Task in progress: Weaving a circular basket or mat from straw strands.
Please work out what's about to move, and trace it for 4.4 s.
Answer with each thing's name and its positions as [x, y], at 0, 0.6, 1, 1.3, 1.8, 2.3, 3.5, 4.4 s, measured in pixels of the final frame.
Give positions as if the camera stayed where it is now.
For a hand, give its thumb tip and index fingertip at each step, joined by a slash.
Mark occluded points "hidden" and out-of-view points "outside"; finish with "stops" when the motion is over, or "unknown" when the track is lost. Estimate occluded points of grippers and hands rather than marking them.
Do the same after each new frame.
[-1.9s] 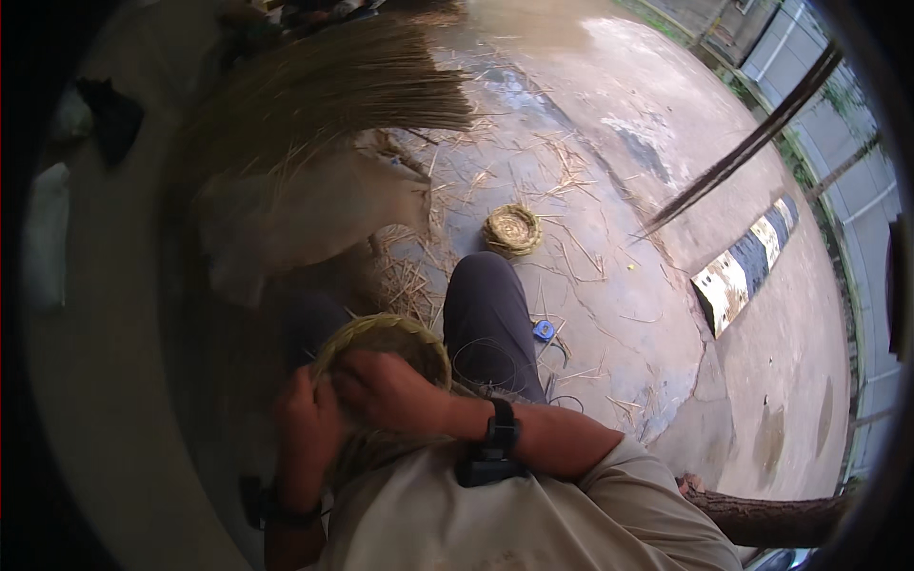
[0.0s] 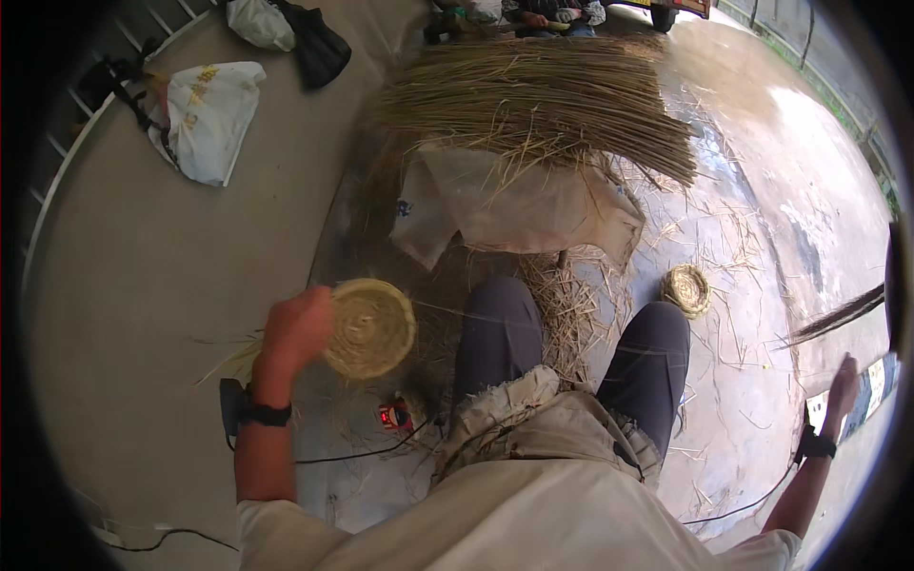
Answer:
coiled straw basket with loose straw ends: [367, 328] [543, 411] [550, 412] [552, 411] [561, 401] [540, 395] [566, 377] [573, 406]
long metal needle with thread: [848, 357] [627, 387] [642, 281] [670, 315] [508, 475] [718, 356] [532, 344] [574, 299]
left hand: [326, 309]/[320, 305] [513, 375]/[538, 343] [525, 377]/[548, 349] [509, 386]/[517, 359] [523, 382]/[526, 354] [509, 361]/[502, 352] [521, 358]/[519, 339] [539, 380]/[549, 359]
right hand: [847, 353]/[845, 354] [613, 395]/[604, 386] [651, 286]/[624, 304] [658, 309]/[643, 329] [510, 470]/[497, 463] [722, 376]/[714, 361] [546, 394]/[550, 387] [584, 298]/[578, 283]

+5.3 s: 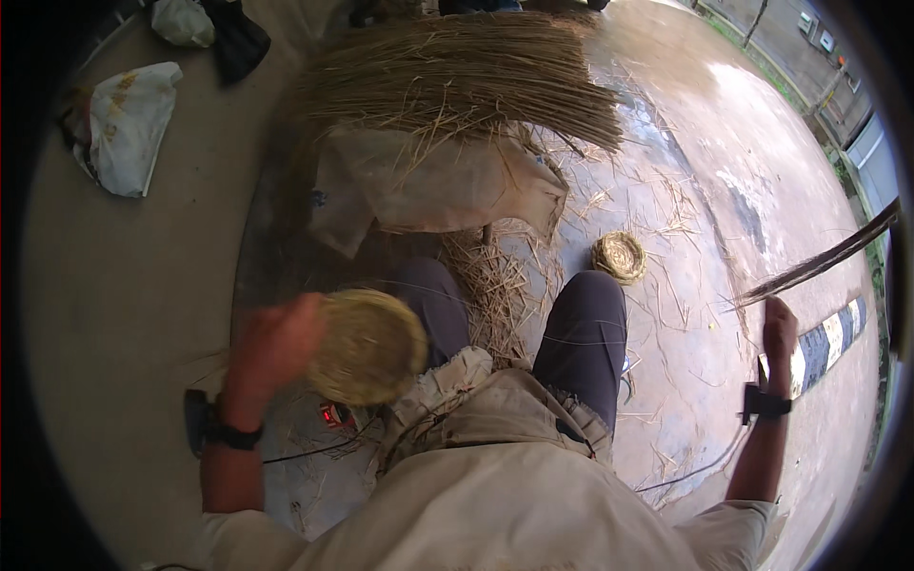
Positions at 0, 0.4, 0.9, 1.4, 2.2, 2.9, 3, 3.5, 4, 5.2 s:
coiled straw basket with loose straw ends: [364, 347] [487, 401] [488, 402] [483, 407] [479, 381] [281, 306] [266, 307] [445, 347] [461, 349] [461, 373]
long metal needle with thread: [771, 300] [497, 328] [600, 279] [595, 284] [455, 451] [812, 313] [805, 312] [439, 355] [443, 356] [410, 298]
left hand: [315, 324]/[313, 308] [455, 366]/[469, 318] [461, 365]/[478, 335] [432, 384]/[439, 355] [434, 365]/[430, 351] [248, 302]/[239, 305] [233, 303]/[226, 307] [391, 334]/[382, 322] [409, 338]/[401, 323] [422, 360]/[417, 354]
right hand: [768, 300]/[764, 300] [520, 348]/[503, 324] [572, 270]/[551, 295] [570, 294]/[553, 313] [483, 444]/[470, 430] [809, 315]/[808, 304] [802, 315]/[799, 305] [457, 385]/[456, 367] [459, 381]/[463, 370] [467, 369]/[470, 356]

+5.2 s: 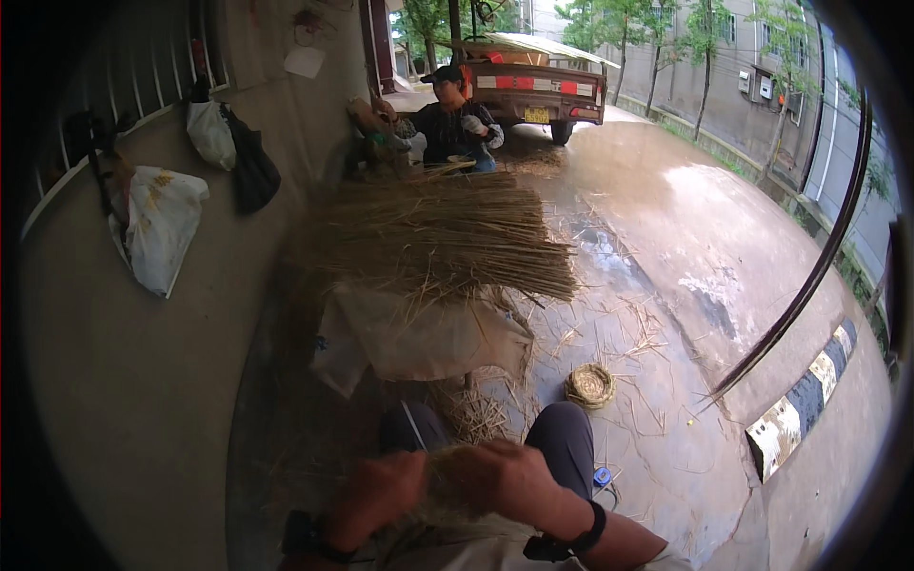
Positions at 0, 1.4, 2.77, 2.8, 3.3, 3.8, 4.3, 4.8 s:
coiled straw basket with loose straw ends: [454, 485] [347, 464] [471, 510] [472, 511] [482, 510] [476, 498] [441, 470] [462, 484]
long metal needle with thread: [414, 427] [712, 381] [491, 468] [493, 468] [474, 510] [450, 556] [647, 419] [454, 485]
left hand: [422, 475]/[418, 471] [312, 448]/[305, 447] [430, 493]/[439, 472] [430, 493]/[437, 474] [445, 488]/[451, 469] [435, 484]/[431, 471] [398, 456]/[390, 454] [422, 471]/[414, 466]
right hand: [459, 479]/[461, 470] [710, 387]/[708, 390] [499, 470]/[516, 477] [501, 469]/[519, 478] [479, 447]/[461, 443] [464, 536]/[450, 534] [646, 447]/[636, 430] [470, 508]/[469, 493]

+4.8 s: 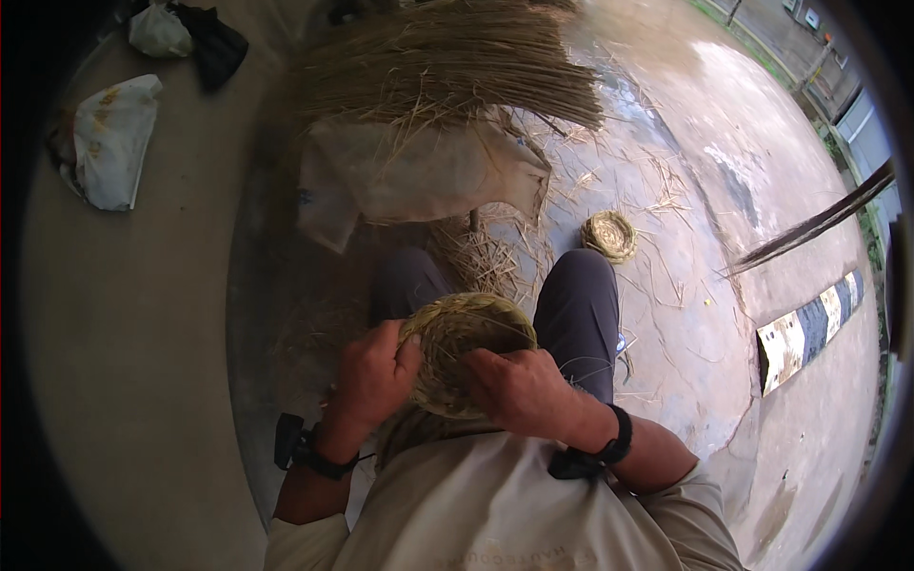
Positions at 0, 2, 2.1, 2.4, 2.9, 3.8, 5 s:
coiled straw basket with loose straw ends: [466, 354] [368, 336] [354, 334] [276, 338] [441, 378] [473, 389] [477, 372]
long metal needle with thread: [456, 357] [718, 189] [742, 190] [803, 262] [519, 282] [593, 215] [441, 464]
left hand: [415, 340]/[406, 333] [333, 324]/[329, 309] [314, 319]/[308, 307] [241, 323]/[235, 320] [398, 350]/[394, 326] [430, 358]/[451, 329] [429, 352]/[423, 336]
right hand: [475, 387]/[473, 367] [725, 208]/[702, 187] [748, 212]/[730, 187] [804, 268]/[801, 256] [547, 336]/[530, 293] [571, 229]/[554, 246] [450, 445]/[436, 438]

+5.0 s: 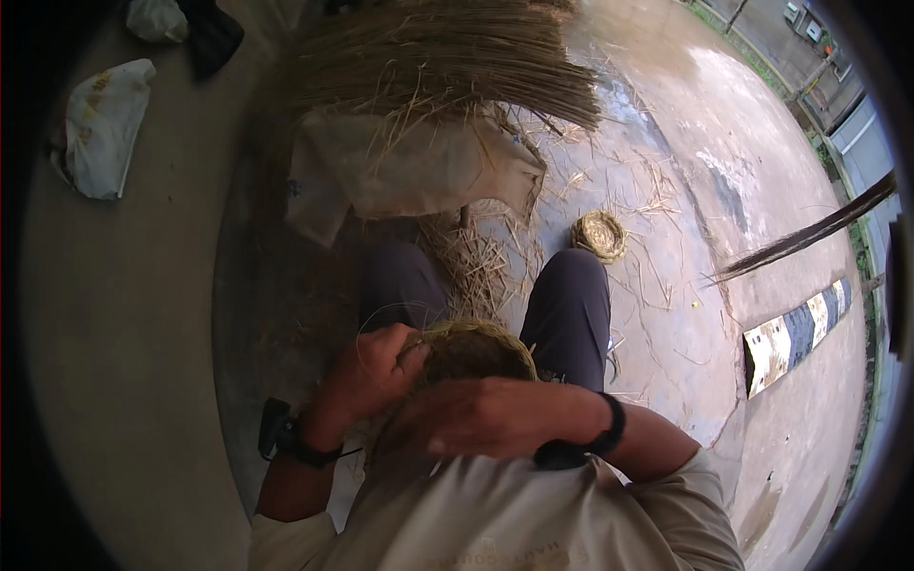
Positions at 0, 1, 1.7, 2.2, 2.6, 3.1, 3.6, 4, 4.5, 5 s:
coiled straw basket with loose straw ends: [468, 371] [457, 341] [478, 346] [480, 355] [486, 369] [418, 342] [290, 341] [466, 383] [474, 381] [476, 381]
long metal needle with thread: [436, 465] [440, 345] [416, 319] [396, 282] [442, 284] [676, 171] [806, 269] [437, 286] [578, 295] [595, 262]
left hand: [421, 351]/[414, 335] [401, 332]/[391, 318] [413, 338]/[407, 324] [414, 336]/[409, 308] [444, 352]/[448, 328] [369, 329]/[365, 300] [255, 331]/[245, 320] [424, 354]/[439, 310] [435, 348]/[460, 312] [424, 357]/[432, 325]
right hand: [445, 447]/[430, 439] [467, 379]/[462, 361] [439, 359]/[439, 348] [447, 362]/[445, 351] [453, 296]/[454, 283] [696, 200]/[662, 162] [797, 276]/[796, 259] [480, 315]/[466, 293] [570, 288]/[537, 303] [574, 263]/[558, 286]

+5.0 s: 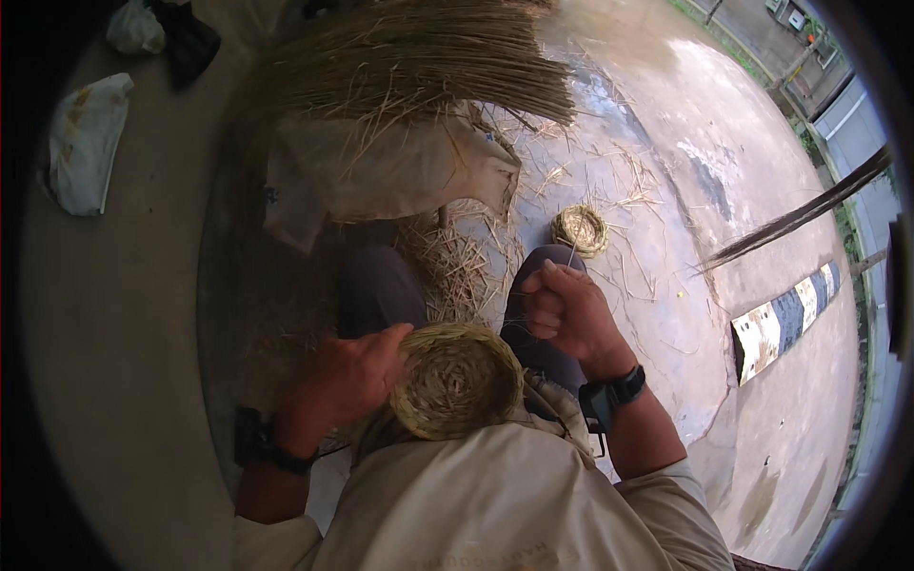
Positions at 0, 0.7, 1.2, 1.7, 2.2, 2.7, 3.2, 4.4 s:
coiled straw basket with loose straw ends: [454, 381] [464, 373] [429, 341] [432, 331] [450, 347] [461, 350] [449, 357] [282, 340]
long metal needle with thread: [571, 257] [409, 460] [678, 264] [480, 349] [431, 349] [410, 323] [386, 290] [781, 229]
left hand: [401, 359]/[408, 327] [413, 357]/[415, 324] [379, 322]/[365, 324] [378, 316]/[367, 313] [396, 331]/[385, 324] [407, 341]/[393, 333] [405, 345]/[398, 321] [243, 325]/[235, 312]
right hand: [549, 259]/[534, 283] [417, 460]/[404, 456] [688, 299]/[673, 282] [529, 375]/[516, 353] [455, 379]/[454, 365] [436, 358]/[442, 354] [440, 362]/[444, 355] [771, 247]/[775, 223]

